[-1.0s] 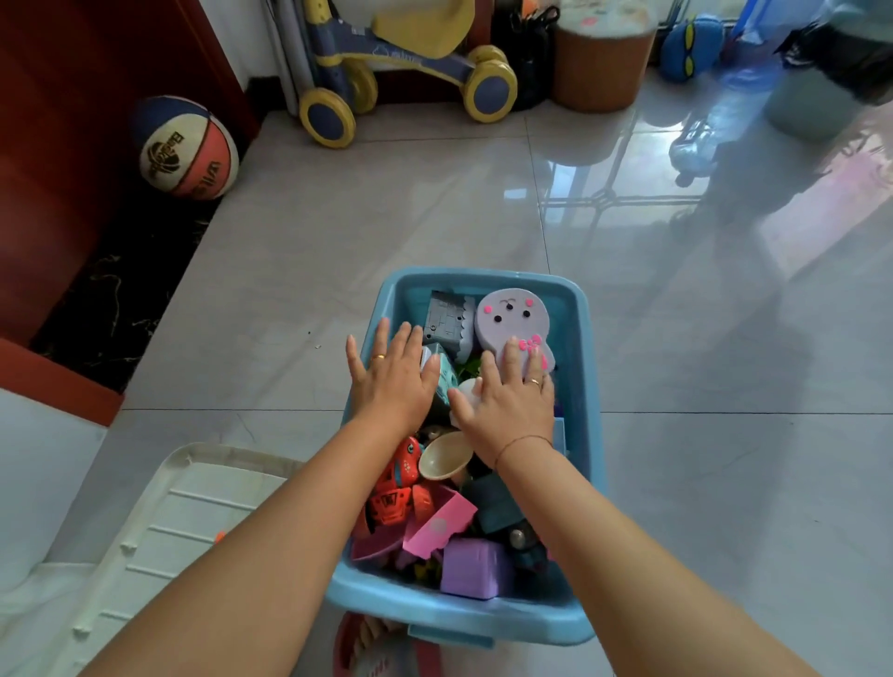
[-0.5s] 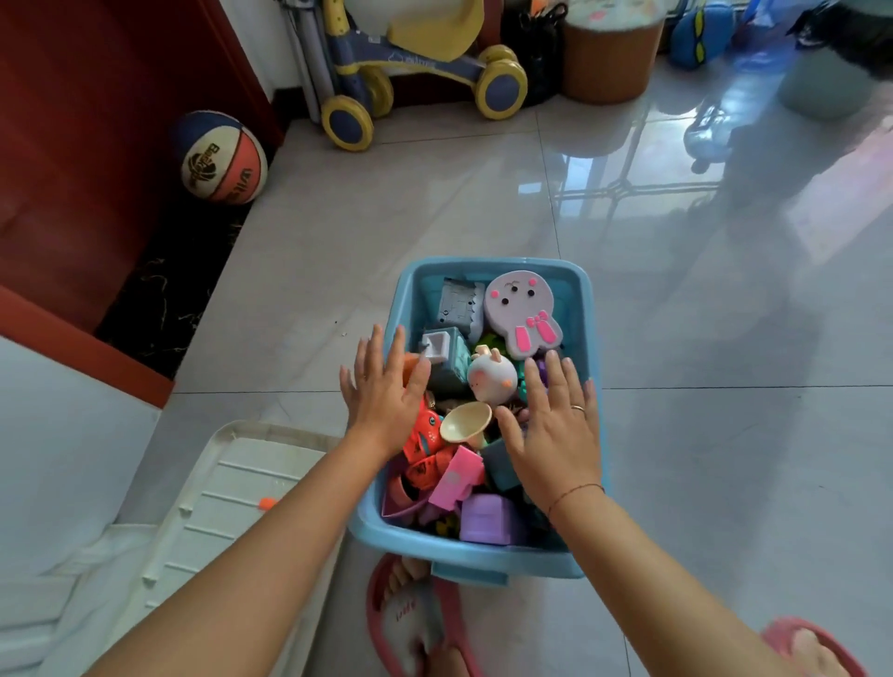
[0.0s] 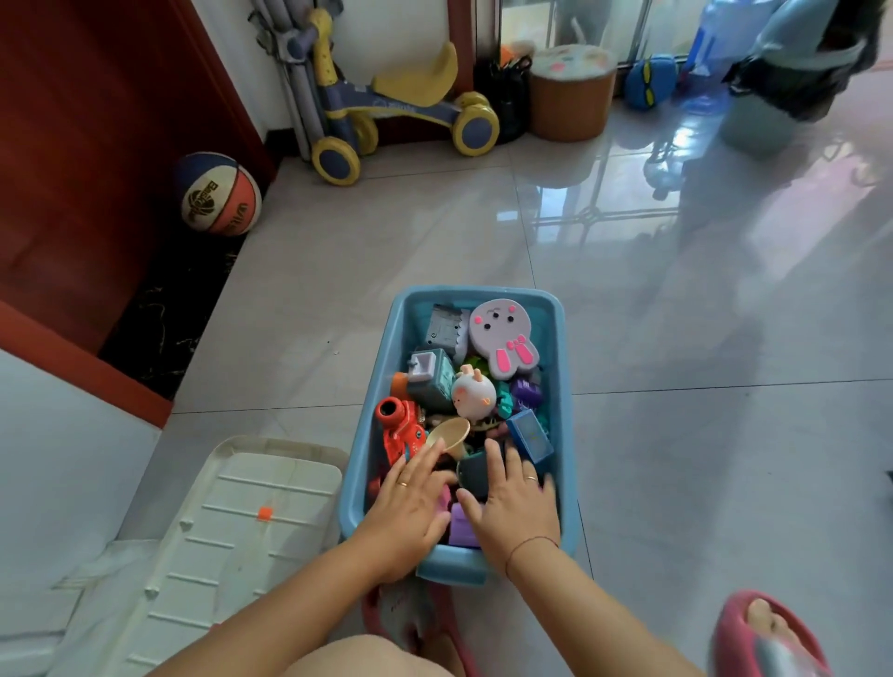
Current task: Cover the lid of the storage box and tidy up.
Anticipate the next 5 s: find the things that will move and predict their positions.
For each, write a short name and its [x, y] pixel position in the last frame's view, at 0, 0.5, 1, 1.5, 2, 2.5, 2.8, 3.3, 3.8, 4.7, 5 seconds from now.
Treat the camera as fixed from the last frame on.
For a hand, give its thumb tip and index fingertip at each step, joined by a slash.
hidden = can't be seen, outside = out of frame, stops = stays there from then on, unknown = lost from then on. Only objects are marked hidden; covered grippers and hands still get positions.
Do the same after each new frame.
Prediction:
blue storage box: [463, 430] [463, 430] [463, 430] [463, 430] [463, 430] [463, 430] [463, 430] [463, 430] [489, 468] [542, 546] [542, 540]
beige box lid with orange handle: [237, 544] [237, 544] [245, 580] [253, 573] [255, 535] [333, 441] [463, 426] [499, 435] [537, 498] [531, 504] [531, 503]
left hand: [451, 505]/[453, 473] [411, 510]/[382, 438] [185, 560]/[155, 568] [157, 569]/[139, 588] [146, 524]/[165, 528] [279, 365]/[339, 391] [357, 370]/[350, 392] [403, 445]/[377, 455] [402, 475]/[369, 513] [407, 469]/[377, 498] [395, 463]/[370, 501]
right hand: [459, 482]/[491, 431] [487, 518]/[497, 444] [286, 528]/[298, 466] [283, 588]/[291, 557] [239, 528]/[281, 504] [352, 390]/[368, 391] [544, 414]/[549, 403] [590, 452]/[601, 458] [516, 609]/[507, 648] [685, 468]/[707, 509] [688, 464]/[702, 500]

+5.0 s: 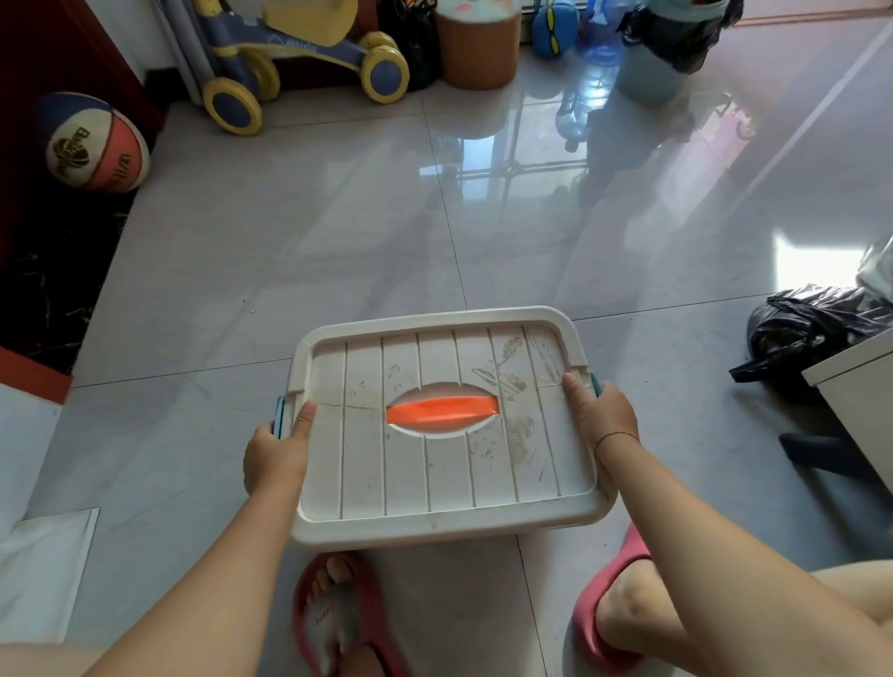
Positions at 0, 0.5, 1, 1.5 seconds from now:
blue storage box: [446, 447] [451, 443] [438, 435] [262, 483]
beige box lid with orange handle: [446, 426] [447, 426] [423, 423] [210, 471]
left hand: [311, 399]/[292, 437] [301, 401]/[283, 431] [284, 442]/[268, 441] [74, 593]/[56, 609]
right hand: [567, 371]/[581, 401] [573, 371]/[589, 390] [548, 382]/[566, 374] [318, 352]/[321, 327]

